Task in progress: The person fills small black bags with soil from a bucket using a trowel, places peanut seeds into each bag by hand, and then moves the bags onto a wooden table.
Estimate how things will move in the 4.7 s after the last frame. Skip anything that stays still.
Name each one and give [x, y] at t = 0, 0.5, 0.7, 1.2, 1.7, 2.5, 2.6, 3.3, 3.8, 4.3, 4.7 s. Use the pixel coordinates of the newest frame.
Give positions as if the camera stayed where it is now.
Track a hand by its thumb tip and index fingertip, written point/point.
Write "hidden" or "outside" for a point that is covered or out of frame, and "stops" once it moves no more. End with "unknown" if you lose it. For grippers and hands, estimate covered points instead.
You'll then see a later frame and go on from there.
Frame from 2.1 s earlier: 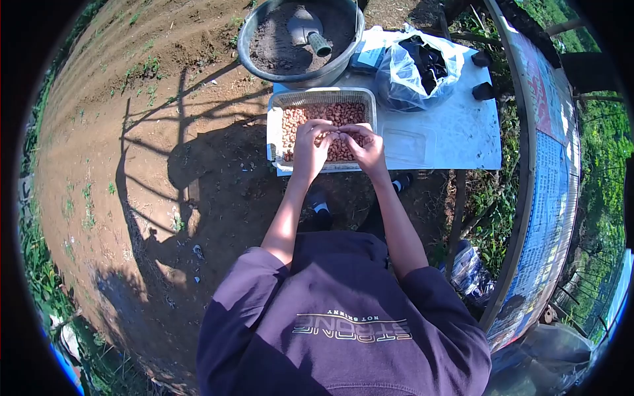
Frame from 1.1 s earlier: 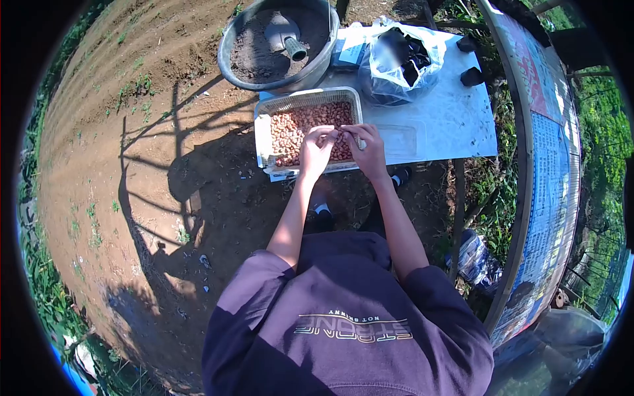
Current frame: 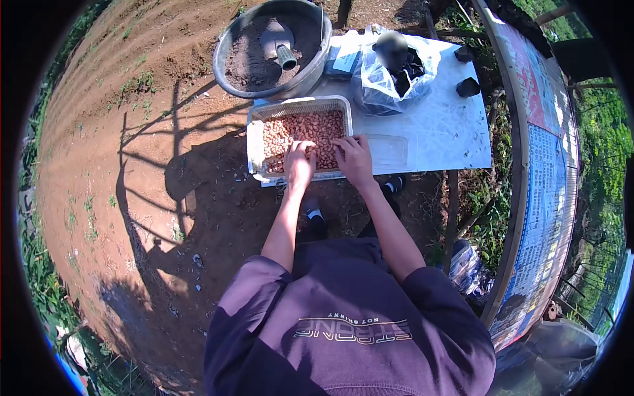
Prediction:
peanut seed: hidden hidden hidden hidden [315, 138] [313, 136] [317, 137] [416, 137] [495, 140] [497, 128] [499, 115]
left hand: [313, 151]/[312, 145] [304, 151]/[305, 146] [303, 151]/[305, 147] [302, 151]/[304, 146] [311, 145]/[309, 136] [309, 139]/[310, 135] [312, 139]/[313, 136] [413, 136]/[411, 132] [490, 140]/[490, 138] [493, 130]/[494, 124] [498, 117]/[498, 113]
right hand: [337, 150]/[335, 142] [333, 148]/[325, 145] [331, 147]/[329, 147] [321, 146]/[323, 142] [317, 142]/[314, 136] [316, 142]/[317, 134] [319, 143]/[320, 134] [419, 142]/[420, 135] [498, 147]/[502, 141] [499, 130]/[498, 126] [501, 119]/[499, 116]

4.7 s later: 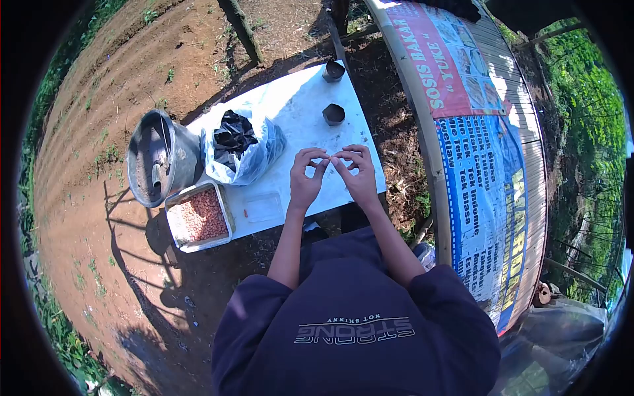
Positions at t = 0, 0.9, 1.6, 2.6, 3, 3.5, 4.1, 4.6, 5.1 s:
peanut seed: [330, 157] [349, 117] [342, 111] [333, 110] [334, 111] hidden hidden hidden hidden
left hand: [328, 161]/[327, 156] [328, 120]/[322, 121] [326, 118]/[321, 123] [331, 117]/[328, 109] [330, 115]/[328, 109] [327, 120]/[324, 117] stops
right hand: [332, 162]/[334, 156] [349, 118]/[351, 115] [343, 114]/[343, 110] [336, 114]/[337, 109] [334, 113]/[335, 109] [343, 124]/[335, 115] stops

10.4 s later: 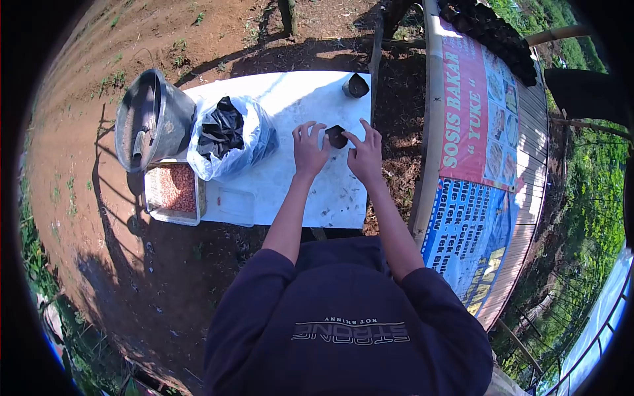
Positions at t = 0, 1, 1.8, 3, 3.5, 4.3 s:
left hand: [327, 138]/[326, 128] [328, 152]/[323, 133] stops
right hand: [355, 150]/[346, 133] [342, 148]/[336, 131] [349, 153]/[343, 133] [346, 155]/[334, 144] [349, 154]/[340, 137] [347, 153]/[338, 140]

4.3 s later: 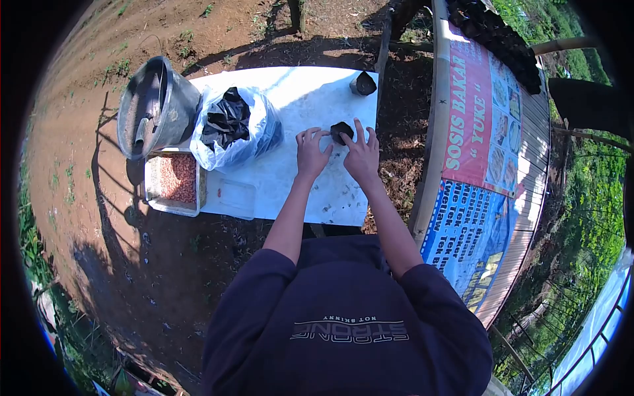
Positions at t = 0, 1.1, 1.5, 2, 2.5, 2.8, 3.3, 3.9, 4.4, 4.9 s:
left hand: [331, 147]/[327, 134] [331, 149]/[327, 138] [330, 148]/[327, 137] [330, 145]/[326, 133] [329, 144]/[326, 134] [330, 143]/[327, 134] [337, 133]/[326, 134] [332, 132]/[324, 136] [331, 133]/[325, 136] [338, 138]/[333, 137]
right hand: [352, 150]/[344, 136] [354, 150]/[347, 131] [351, 147]/[341, 129] [348, 150]/[339, 133] [353, 153]/[344, 132] [354, 155]/[345, 134] [351, 138]/[357, 129] [354, 135]/[358, 132] [352, 137]/[357, 138] [359, 148]/[361, 149]

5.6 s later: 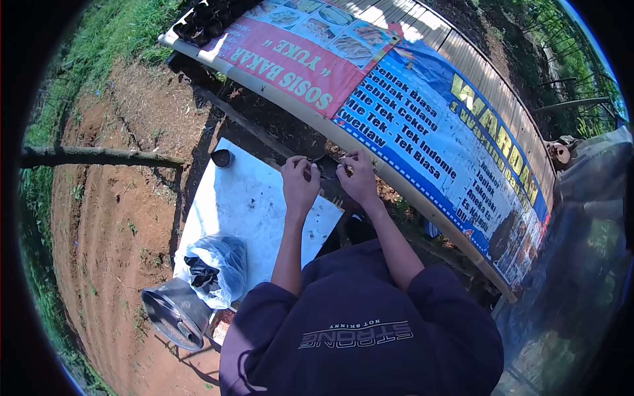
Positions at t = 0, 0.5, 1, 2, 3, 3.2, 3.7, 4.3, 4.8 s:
small black soil-filled bag: [327, 166] [394, 158] [405, 150] [442, 147] [445, 123] stops
left hand: [314, 166]/[309, 168] [385, 155]/[378, 153] [399, 145]/[392, 144] [439, 141]/[433, 139] [442, 115]/[436, 116] [441, 115]/[434, 113] [435, 129]/[440, 113] stops
right hand: [339, 167]/[345, 168] [405, 162]/[407, 163] [416, 154]/[417, 156] [450, 153]/[449, 156] [454, 128]/[452, 132] [452, 126]/[451, 131] [443, 135]/[454, 122] stops

